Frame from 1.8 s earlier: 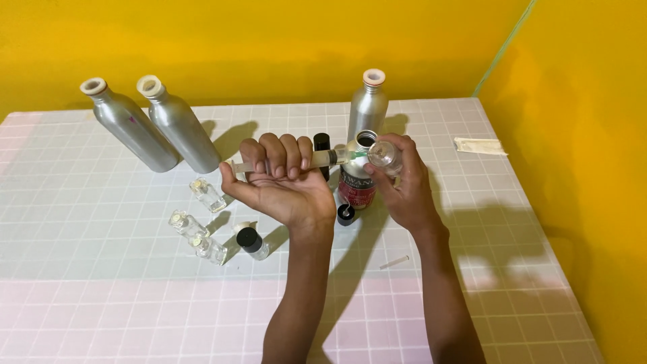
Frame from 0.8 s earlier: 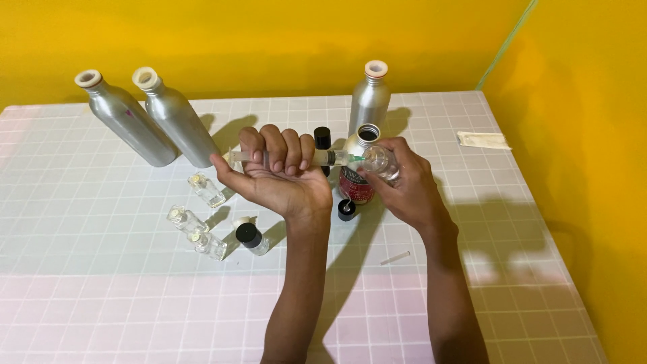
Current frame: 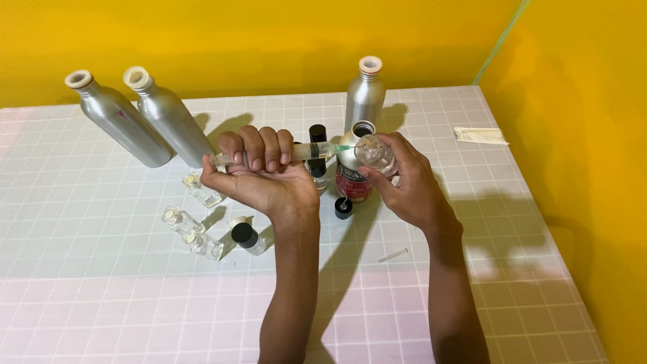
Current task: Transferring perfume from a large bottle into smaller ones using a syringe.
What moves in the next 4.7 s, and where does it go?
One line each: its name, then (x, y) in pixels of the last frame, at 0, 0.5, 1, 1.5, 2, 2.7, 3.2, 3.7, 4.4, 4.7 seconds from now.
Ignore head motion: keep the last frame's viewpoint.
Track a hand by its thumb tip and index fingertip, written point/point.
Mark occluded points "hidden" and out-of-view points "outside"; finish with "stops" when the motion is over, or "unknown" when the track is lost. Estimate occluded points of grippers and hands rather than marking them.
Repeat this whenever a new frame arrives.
clear plastic syringe with green needle hub: (280, 155) (285, 157) (285, 158) (289, 159) (289, 162) (289, 166) (286, 171) stops
small round clear glass perfume bottle: (376, 155) (375, 156) (376, 158) (388, 159) (384, 160) stops
left hand: (203, 156)/(237, 166) (207, 157)/(244, 169) (208, 159)/(249, 169) (216, 158)/(251, 171) (217, 159)/(252, 175) (210, 168)/(246, 182) (209, 179)/(243, 187) (208, 179)/(245, 188) (202, 177)/(236, 187) (202, 177)/(236, 188)
right hand: (362, 171)/(366, 143) (363, 172)/(367, 143) (363, 175)/(366, 144) (367, 172)/(378, 142) (363, 172)/(375, 143) (366, 172)/(375, 140) (365, 170)/(377, 139) (366, 170)/(374, 139) (361, 171)/(383, 143) (372, 167)/(374, 134)

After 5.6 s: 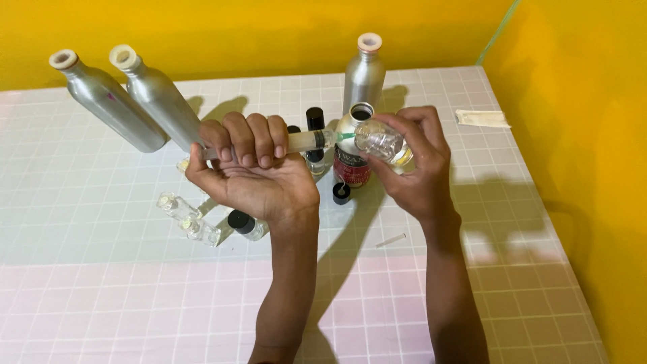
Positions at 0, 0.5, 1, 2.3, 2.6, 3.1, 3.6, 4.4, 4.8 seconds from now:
clear plastic syringe with green needle hub: (279, 145) (285, 145) (275, 141) (281, 141) (283, 140) (283, 145) (282, 149) (231, 153) (294, 117)
small round clear glass perfume bottle: (384, 144) (390, 140) (387, 141) (383, 141) (385, 143) (385, 147) (377, 152) (412, 149) (377, 196)
left hand: (191, 146)/(223, 159) (198, 145)/(232, 160) (192, 144)/(220, 156) (200, 138)/(227, 155) (200, 137)/(226, 154) (200, 142)/(227, 157) (198, 140)/(205, 128) (161, 170)/(134, 131) (277, 111)/(272, 84)
right hand: (363, 155)/(376, 119) (366, 152)/(391, 120) (368, 159)/(384, 124) (368, 158)/(373, 121) (369, 156)/(382, 120) (367, 160)/(376, 122) (367, 167)/(367, 128) (389, 171)/(394, 149) (378, 215)/(369, 187)

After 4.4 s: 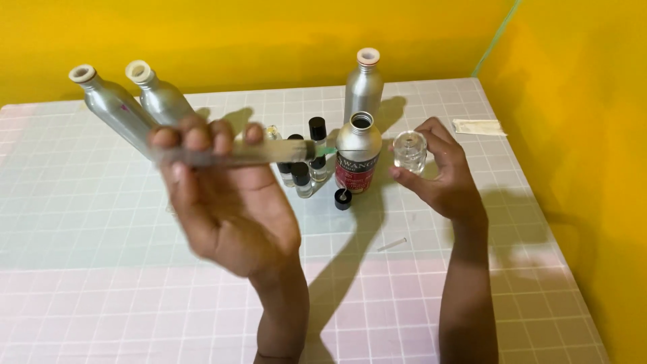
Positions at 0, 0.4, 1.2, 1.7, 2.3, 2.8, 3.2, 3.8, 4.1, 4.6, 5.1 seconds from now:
clear plastic syringe with green needle hub: (248, 154) (303, 122) (314, 108) (320, 107) (338, 43) (351, 51) (354, 93) (364, 103) (362, 109) (362, 100) (368, 100)
small round clear glass perfume bottle: (409, 153) (378, 199) hidden hidden (363, 220) stops
left hand: (189, 168)/(167, 134) (288, 117)/(284, 94) (317, 97)/(310, 86) (312, 91)/(279, 61) (338, 28)/(341, 17) (352, 26)/outside (330, 87)/(303, 39) (373, 93)/(368, 65) (361, 97)/(369, 96) (357, 85)/(370, 88) (370, 87)/(377, 91)
right hand: (388, 174)/(393, 154) (379, 218)/(371, 191) (365, 232)/(361, 216) (356, 243)/(361, 213) (404, 203)/(438, 104) (383, 154)/(434, 76) (365, 160)/(418, 80) (336, 158)/(382, 90) (346, 142)/(356, 118) (342, 137)/(357, 126) (348, 132)/(357, 122)

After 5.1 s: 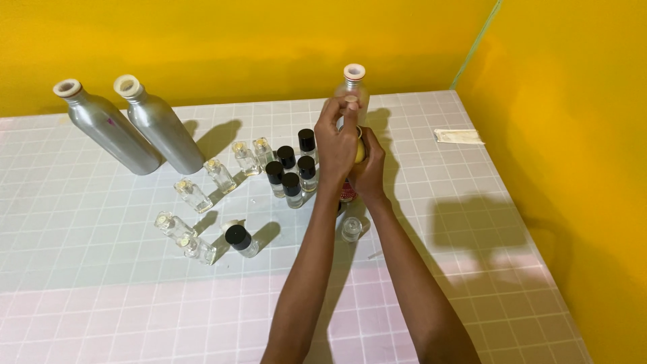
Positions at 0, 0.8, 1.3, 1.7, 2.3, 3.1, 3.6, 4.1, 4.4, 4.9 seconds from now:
clear plastic syringe with green needle hub: (353, 113) (354, 110) (350, 109) (347, 110) (343, 103) (355, 107) (347, 110) (342, 102) (348, 110) (325, 113)
left hand: (354, 102)/(361, 105) (349, 96)/(363, 99) (345, 96)/(355, 76) (341, 94)/(353, 91) (335, 86)/(349, 84) (355, 91)/(369, 97) (343, 99)/(357, 104) (338, 87)/(349, 83) (352, 102)/(360, 102) (306, 103)/(317, 77)
right hand: (335, 145)/(343, 134) (333, 149)/(343, 134) (332, 148)/(343, 132) (333, 147)/(343, 131) (342, 142)/(345, 132) (336, 143)/(347, 129) (339, 146)/(347, 131) (343, 141)/(347, 133) (339, 141)/(349, 126) (378, 226)/(375, 185)

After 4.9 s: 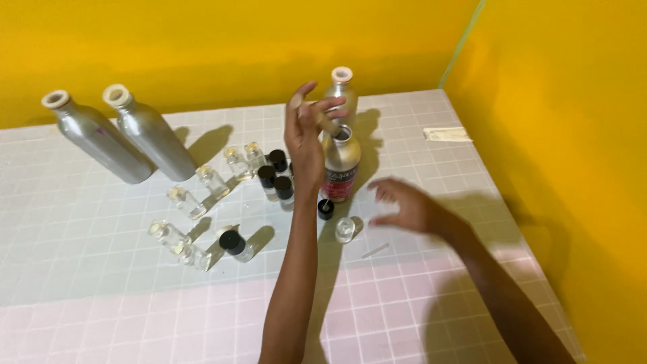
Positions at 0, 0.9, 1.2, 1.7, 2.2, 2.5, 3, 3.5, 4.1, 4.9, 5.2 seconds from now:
clear plastic syringe with green needle hub: (318, 117) (271, 137) (264, 136) (238, 148) (237, 152) (226, 157) (267, 145) (273, 158) (316, 159) (325, 166) (326, 163)
small round clear glass perfume bottle: (346, 230) (348, 235) (351, 223) (354, 169) (354, 174) (354, 176) (351, 176) (360, 178) (370, 199) (362, 200) (362, 195)
left hand: (299, 108)/(310, 82) (245, 138)/(247, 108) (215, 148)/(233, 108) (182, 165)/(196, 122) (187, 159)/(203, 123) (169, 167)/(186, 131) (222, 141)/(250, 119) (201, 158)/(255, 162) (265, 126)/(304, 156) (290, 126)/(318, 159) (289, 129)/(320, 159)
right hand: (374, 227)/(370, 186) (344, 255)/(347, 231) (349, 239)/(350, 225) (361, 190)/(358, 169) (362, 196)/(357, 172) (365, 196)/(359, 173) (364, 196)/(357, 172) (365, 183)/(355, 170) (390, 187)/(363, 192) (370, 178)/(360, 200) (361, 172)/(359, 198)

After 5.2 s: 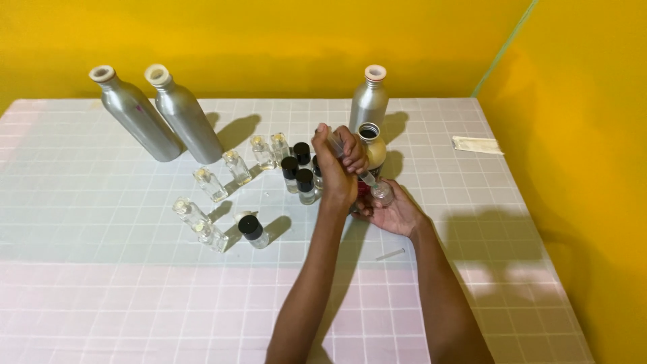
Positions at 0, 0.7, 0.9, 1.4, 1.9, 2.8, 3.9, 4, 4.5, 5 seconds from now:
clear plastic syringe with green needle hub: (350, 158) (348, 160) (351, 162) (349, 159) (350, 158) (355, 158) (354, 162) (360, 162) (358, 160) (372, 152)
left hand: (318, 121)/(345, 153) (314, 131)/(343, 159) (317, 134)/(345, 161) (315, 132)/(342, 158) (318, 126)/(346, 155) (326, 127)/(355, 155) (322, 132)/(347, 159) (335, 131)/(350, 161) (329, 124)/(351, 155) (357, 116)/(379, 145)

